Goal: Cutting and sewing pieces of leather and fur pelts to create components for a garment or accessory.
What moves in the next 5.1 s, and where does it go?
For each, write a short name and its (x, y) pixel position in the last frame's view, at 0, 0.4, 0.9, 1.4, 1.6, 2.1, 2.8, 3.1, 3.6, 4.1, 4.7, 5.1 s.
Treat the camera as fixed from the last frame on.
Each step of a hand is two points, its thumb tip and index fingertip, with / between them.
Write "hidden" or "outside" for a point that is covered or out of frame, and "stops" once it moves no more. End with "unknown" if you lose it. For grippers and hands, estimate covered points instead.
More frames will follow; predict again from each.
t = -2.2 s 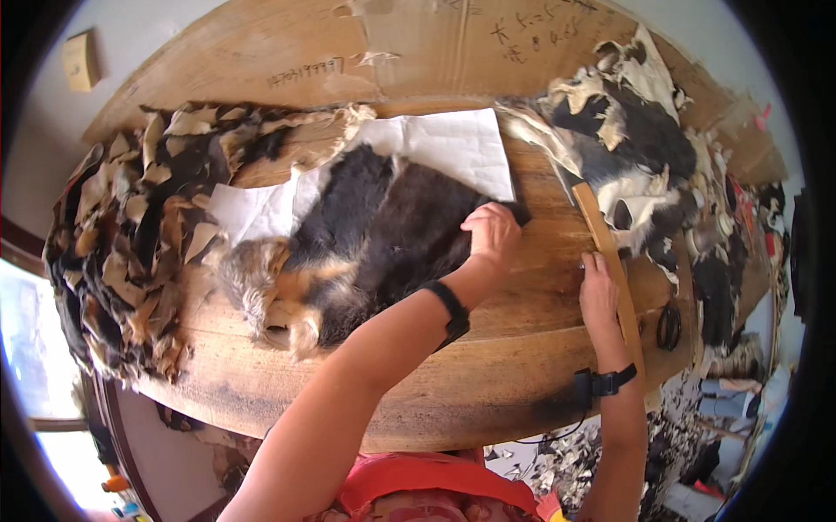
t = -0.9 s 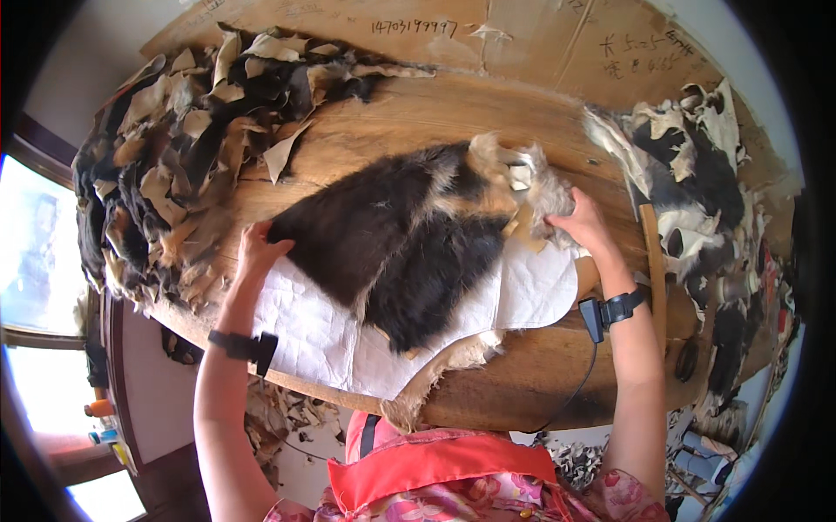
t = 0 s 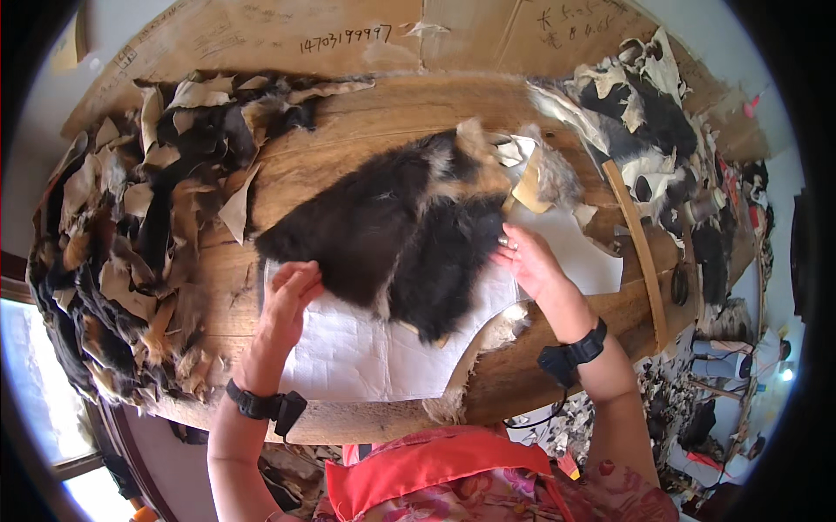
dark patchwork fur pelt with cream underside: (398, 235) (344, 206) (477, 348) (477, 348) (485, 345) (485, 342) (476, 337) (476, 337) (476, 337) (476, 337) (485, 339) (487, 335)
white vest pattern sheet: (379, 350) (369, 318) (389, 214) (389, 214) (391, 252) (399, 253) (413, 243) (411, 203) (410, 239) stops
round slotted metal weight: hidden (399, 265) (401, 251) (376, 169) stops
metal fur knife with curved blade: hidden hidden hidden hidden hidden hidden (616, 232) (622, 206) (647, 259) (660, 241) stops
left hand: (307, 265)/(311, 264) (272, 267)/(271, 268) (410, 288)/(406, 224) (358, 236)/(323, 197) (287, 295)/(260, 283) (284, 317)/(273, 318) (340, 391)/(349, 377) (246, 260)/(251, 263) (313, 327)/(318, 326) (525, 235)/(528, 209) (567, 299)/(573, 254) (550, 265)/(562, 234)
right hand: (506, 223)/(501, 224) (436, 171)/(422, 147) (459, 272)/(461, 232) (468, 273)/(463, 235) (468, 271)/(464, 233) (478, 279)/(477, 245) (621, 229)/(620, 221) (613, 209)/(615, 200) (628, 257)/(641, 239) (589, 266)/(596, 244) (590, 270)/(595, 265) (577, 266)/(583, 258)

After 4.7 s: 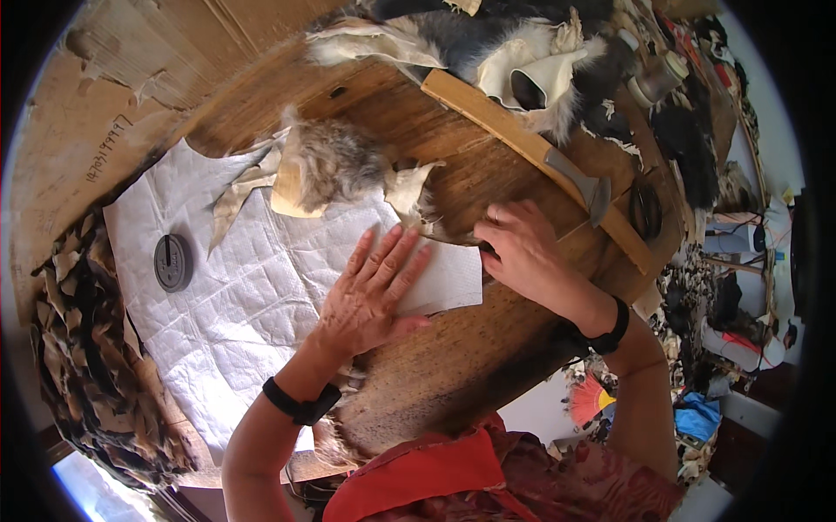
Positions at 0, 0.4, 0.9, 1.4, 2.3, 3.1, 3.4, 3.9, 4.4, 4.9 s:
dark patchwork fur pelt with cream underside: (342, 386) (349, 377) (349, 384) (413, 189) (333, 400) (330, 394) (332, 387) (334, 382) (339, 378) (331, 378)
left hand: (432, 316)/(428, 246) (406, 268)/(403, 224) (365, 218)/(355, 193) (364, 221)/(337, 189) (407, 237)/(345, 206) (432, 305)/(413, 273) (451, 297)/(444, 268) (441, 271)/(443, 259) (464, 270)/(464, 253) (463, 270)/(462, 261)
right hand: (473, 251)/(482, 239) (455, 249)/(458, 238) (445, 238)/(447, 234) (459, 243)/(460, 233) (459, 237)/(469, 228) (369, 244)/(348, 238) (368, 242)/(346, 240) (368, 232)/(336, 234) (366, 247)/(340, 243) (348, 250)/(323, 244)

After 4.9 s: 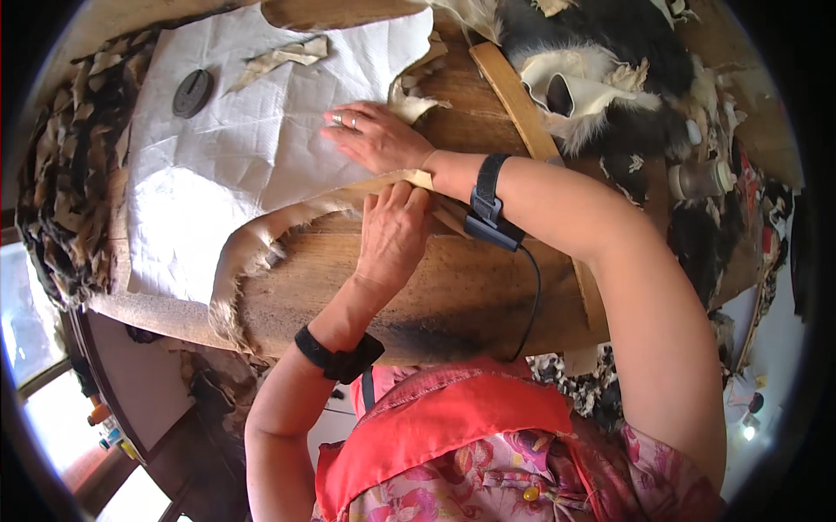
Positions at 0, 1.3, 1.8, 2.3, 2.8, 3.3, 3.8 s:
metal fur knife with curved blade: (552, 174) (552, 174) (552, 174) (552, 174) (552, 174) (562, 237) (522, 158)
left hand: (422, 216)/(425, 207) (375, 153)/(351, 112) (402, 163)/(371, 113) (413, 177)/(379, 113) unknown
right hand: (337, 149)/(319, 132) (401, 165)/(419, 171) (414, 118)/(439, 107) (421, 109)/(432, 100) (426, 130)/(438, 123) (522, 147)/(538, 135) (512, 168)/(529, 149)

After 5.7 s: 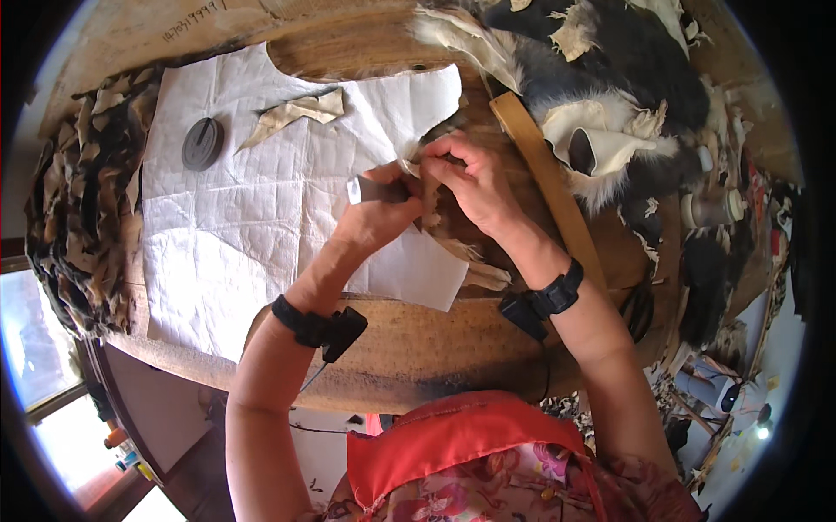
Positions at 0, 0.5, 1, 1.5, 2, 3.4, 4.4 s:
dark patchwork fur pelt with cream underside: (441, 228) (271, 329) (274, 324) (270, 315) (269, 314) (275, 303) (271, 308)
metal fur knife with curved blade: (381, 191) (373, 212) (372, 222) (399, 282) (399, 278) (411, 267) (558, 216)
gray-brown fur offcut: hidden hidden (481, 205) (451, 190) (449, 186) (452, 187) (477, 229)
left hand: (422, 203)/(416, 198) (421, 207)/(415, 197) (411, 210)/(405, 204) (424, 255)/(418, 252) (429, 254)/(424, 249) (446, 241)/(439, 241) (470, 328)/(463, 292)
right hand: (427, 163)/(423, 161) (430, 188)/(425, 182) (499, 179)/(497, 169) (455, 234)/(452, 231) (451, 242)/(451, 232) (458, 232)/(458, 232) (537, 227)/(536, 208)

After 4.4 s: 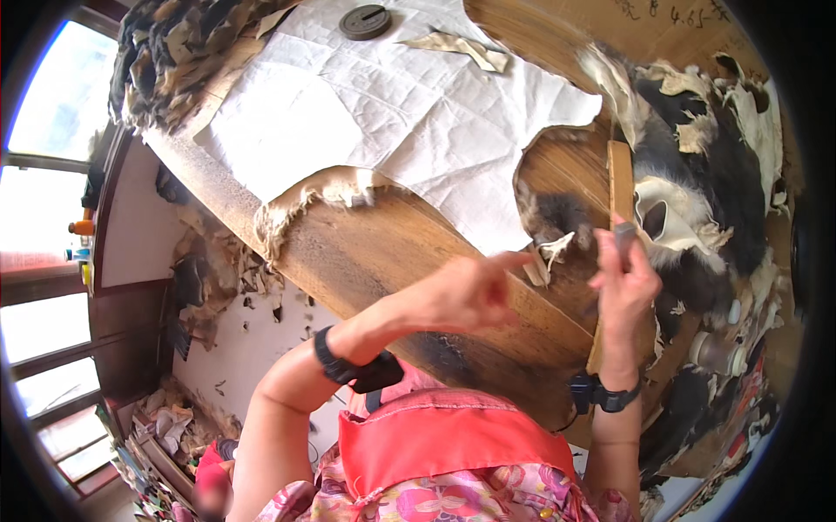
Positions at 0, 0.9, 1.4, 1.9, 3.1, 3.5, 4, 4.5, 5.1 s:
dark patchwork fur pelt with cream underside: (327, 192) (327, 192) (362, 191) (370, 204) (363, 214) (364, 213) (358, 198) (289, 196) (345, 196)
white vest pattern sheet: (398, 111) (381, 88) (347, 107) stops
metal fur knife with curved blade: (624, 243) (517, 157) (525, 179) stops
long wooden ruler: (620, 209) (463, 107) (475, 129) stops
left hand: (502, 296)/(515, 260) (245, 125)/(253, 109) (323, 208)/(331, 189) (325, 207)/(331, 196) (273, 211)/(286, 217) (265, 223)/(279, 223) (256, 217)/(255, 194) (359, 196)/(362, 189) (275, 228)/(281, 207)
right hand: (599, 248)/(604, 236) (518, 178)/(528, 141) (392, 119)/(374, 108) (380, 135)/(365, 110) (388, 137)/(382, 108) (395, 135)/(383, 104) (370, 135)/(375, 101) (360, 140)/(365, 107) (360, 142)/(365, 102)

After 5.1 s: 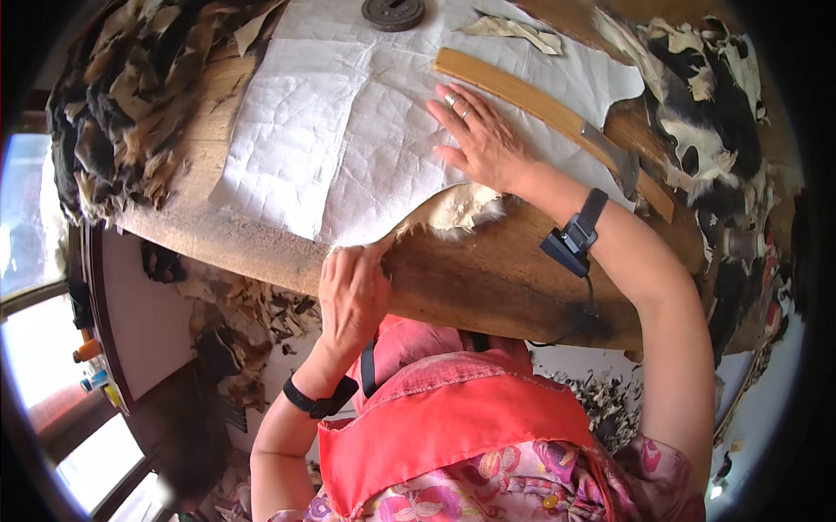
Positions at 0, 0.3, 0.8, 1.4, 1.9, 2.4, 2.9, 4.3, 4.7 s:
dark patchwork fur pelt with cream underside: (451, 211) (432, 223) (429, 229) (460, 211) (460, 211) (460, 211) (460, 211) (362, 267) (394, 247)
metal fur knife with curved blade: (615, 158) (615, 158) (615, 158) (615, 158) (600, 152) (502, 69) (665, 180) (382, 220) (419, 199)
small tan fur trimming: hidden hidden hidden hidden hidden hidden hidden (349, 280) (356, 371)
left hand: (378, 274)/(382, 247) (395, 250)/(404, 219) (377, 258)/(400, 239) (332, 232)/(324, 189) (435, 239)/(429, 178) (416, 257)/(405, 201) (407, 248)/(402, 203) (358, 283)/(349, 286) (275, 315)/(271, 307)
right hand: (436, 148)/(430, 102) (379, 179)/(359, 137) (373, 191)/(356, 135) (395, 239)/(375, 205) (601, 167)/(609, 148) (487, 78)/(496, 78) (681, 178)/(674, 175) (373, 242)/(376, 249) (403, 208)/(417, 224)

